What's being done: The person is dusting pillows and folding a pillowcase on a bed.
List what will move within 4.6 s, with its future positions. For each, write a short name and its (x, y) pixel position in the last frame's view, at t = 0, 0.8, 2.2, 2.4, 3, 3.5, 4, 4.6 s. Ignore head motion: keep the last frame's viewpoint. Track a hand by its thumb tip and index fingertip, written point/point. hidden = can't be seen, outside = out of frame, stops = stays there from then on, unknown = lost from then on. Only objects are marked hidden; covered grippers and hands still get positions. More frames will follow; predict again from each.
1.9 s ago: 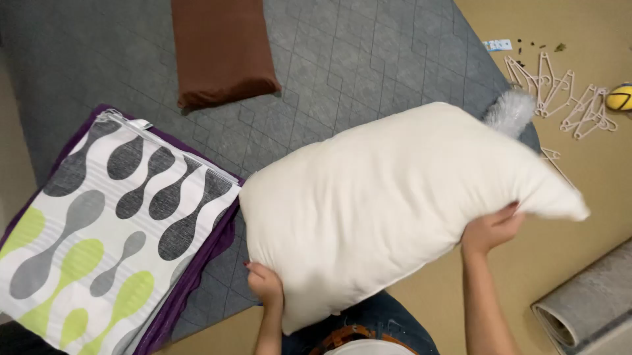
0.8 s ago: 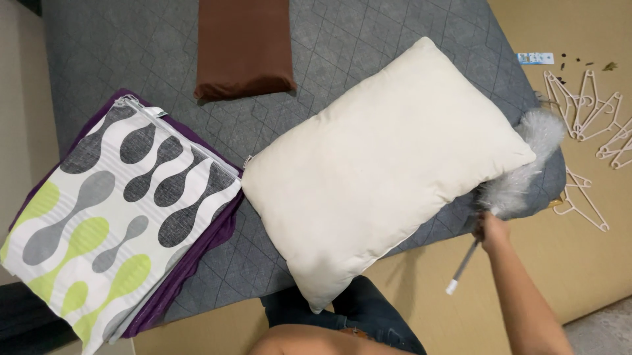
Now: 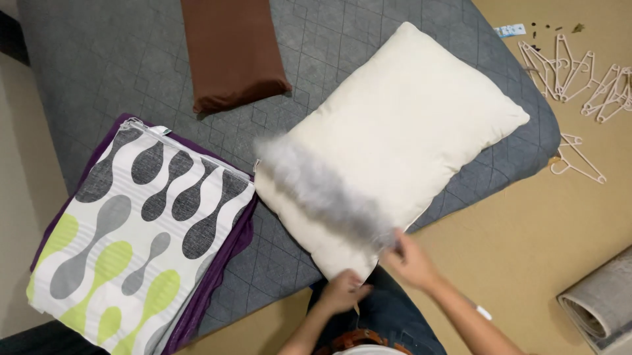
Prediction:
cream white pillow: (385, 150) (381, 146) (374, 146) (375, 147) (371, 149) (372, 162) (379, 172) (373, 168)
gray fluffy duster: (331, 197) (322, 236) (456, 48) (326, 167) (346, 140) (314, 125) (314, 201) (333, 245)
left hand: (374, 294)/(367, 289) (307, 262)/(320, 271) (369, 213)/(333, 182) (389, 232)/(363, 189) (385, 233)/(362, 193) (379, 254)/(366, 221) (322, 318)/(324, 314) (269, 311)/(272, 310)
right hand: (392, 251)/(391, 235) (405, 242)/(395, 230) (469, 130)/(470, 115) (411, 157)/(385, 145) (413, 178)/(404, 171) (386, 192)/(373, 174) (368, 253)/(360, 244) (375, 309)/(378, 309)

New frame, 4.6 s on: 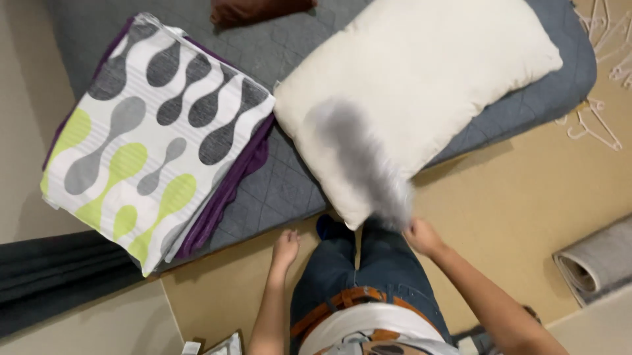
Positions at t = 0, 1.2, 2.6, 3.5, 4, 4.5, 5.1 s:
cream white pillow: (410, 84) (396, 79) (397, 74) (404, 71) (402, 69) (388, 82) (409, 75)
gray fluffy duster: (363, 166) (520, 87) (434, 52) (410, 136) (353, 144) (511, 41) (457, 15)
left hand: (293, 236)/(295, 237) (324, 173)/(332, 170) (324, 180)/(319, 196) (373, 175)/(327, 130) (367, 177)/(328, 137) (367, 184)/(318, 144) (379, 177)/(329, 139)
right hand: (404, 230)/(406, 232) (482, 154)/(484, 164) (470, 109)/(468, 112) (463, 183)/(465, 182) (428, 171)/(430, 157) (506, 111)/(511, 125) (514, 58)/(518, 65)

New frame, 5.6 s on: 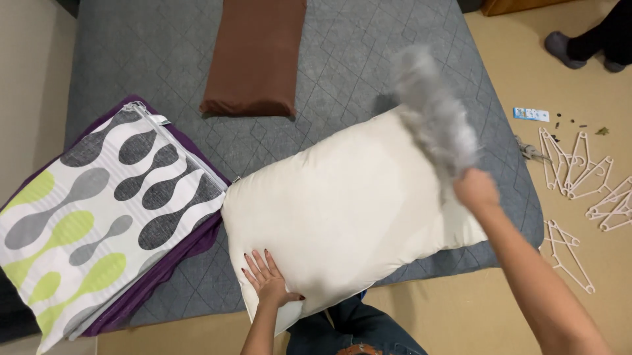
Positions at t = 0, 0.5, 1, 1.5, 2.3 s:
cream white pillow: (351, 215) (355, 205) (356, 190) (368, 198) (364, 200)
gray fluffy duster: (436, 118) (336, 206) (287, 296) (293, 303) (242, 349)
left hand: (304, 301)/(262, 251) (302, 299)/(261, 253) (278, 305)/(236, 279) (266, 354)/(268, 347) (224, 351)/(229, 339)
right hand: (456, 180)/(460, 182) (392, 258)/(398, 255) (344, 335)/(339, 323) outside outside/(311, 348)

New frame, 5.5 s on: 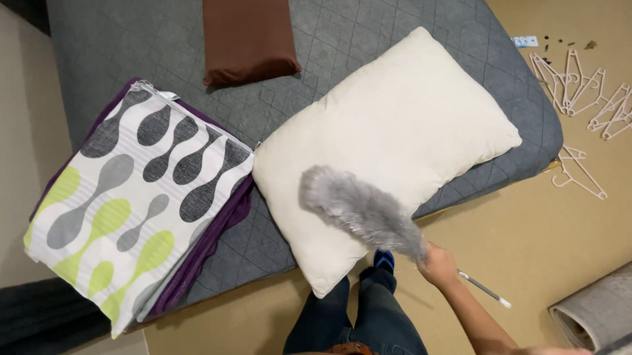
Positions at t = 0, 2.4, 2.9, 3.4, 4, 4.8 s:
cream white pillow: (380, 153) hidden (376, 158) (391, 154) (402, 161) (407, 172)
gray fluffy duster: (367, 212) (583, 122) (488, 67) (498, 87) (378, 114) (319, 241)
right hand: (419, 256)/(420, 248) (553, 158)/(550, 181) (486, 108)/(507, 120) (493, 151)/(503, 148) (433, 179)/(442, 157) (395, 254)/(383, 242)

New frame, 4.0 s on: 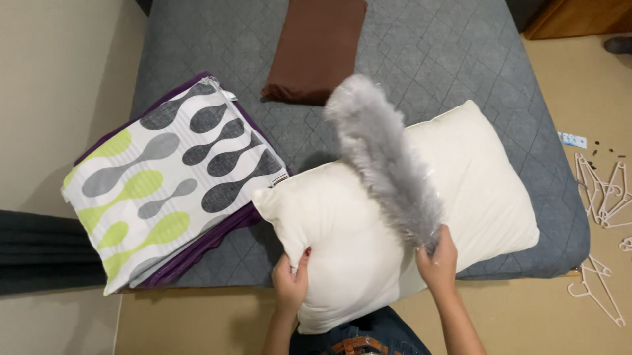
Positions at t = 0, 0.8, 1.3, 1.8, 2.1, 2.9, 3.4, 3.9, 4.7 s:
cream white pillow: (400, 217) (394, 234) (394, 217) (391, 222) (395, 220) (398, 219) (352, 201) (339, 203) (347, 212)
gray fluffy duster: (387, 166) (291, 269) (335, 210) (453, 185) (430, 198) (400, 175) (372, 154) (320, 224) (410, 23)
left hand: (306, 253)/(304, 246) (292, 305)/(277, 314) (311, 310)/(317, 303) (288, 274)/(285, 279) (285, 237)/(283, 245) (327, 184)/(320, 190) (296, 246)/(294, 248) (320, 274)/(313, 279) (337, 284)/(329, 284)
right hand: (420, 247)/(436, 228) (360, 309)/(353, 292) (381, 283)/(382, 280) (456, 252)/(469, 248) (430, 267)/(441, 258) unknown

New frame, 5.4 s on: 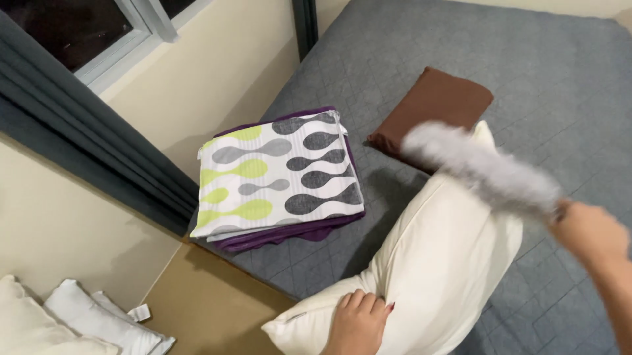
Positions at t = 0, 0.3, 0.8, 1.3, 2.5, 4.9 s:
cream white pillow: (425, 266) (422, 256) (421, 262) (423, 257) (468, 246) (452, 264)
gray fluffy duster: (484, 173) (378, 276) (405, 191) (559, 173) (595, 305) hidden
left hand: (388, 312)/(380, 311) (383, 304)/(377, 302) (380, 304)/(375, 300) (382, 311)/(377, 310) (398, 210)/(393, 210) outside
right hand: (543, 223)/(550, 216) (464, 279)/(463, 266) (470, 230)/(478, 232) (525, 227)/(531, 233) (528, 338)/(519, 331) unknown

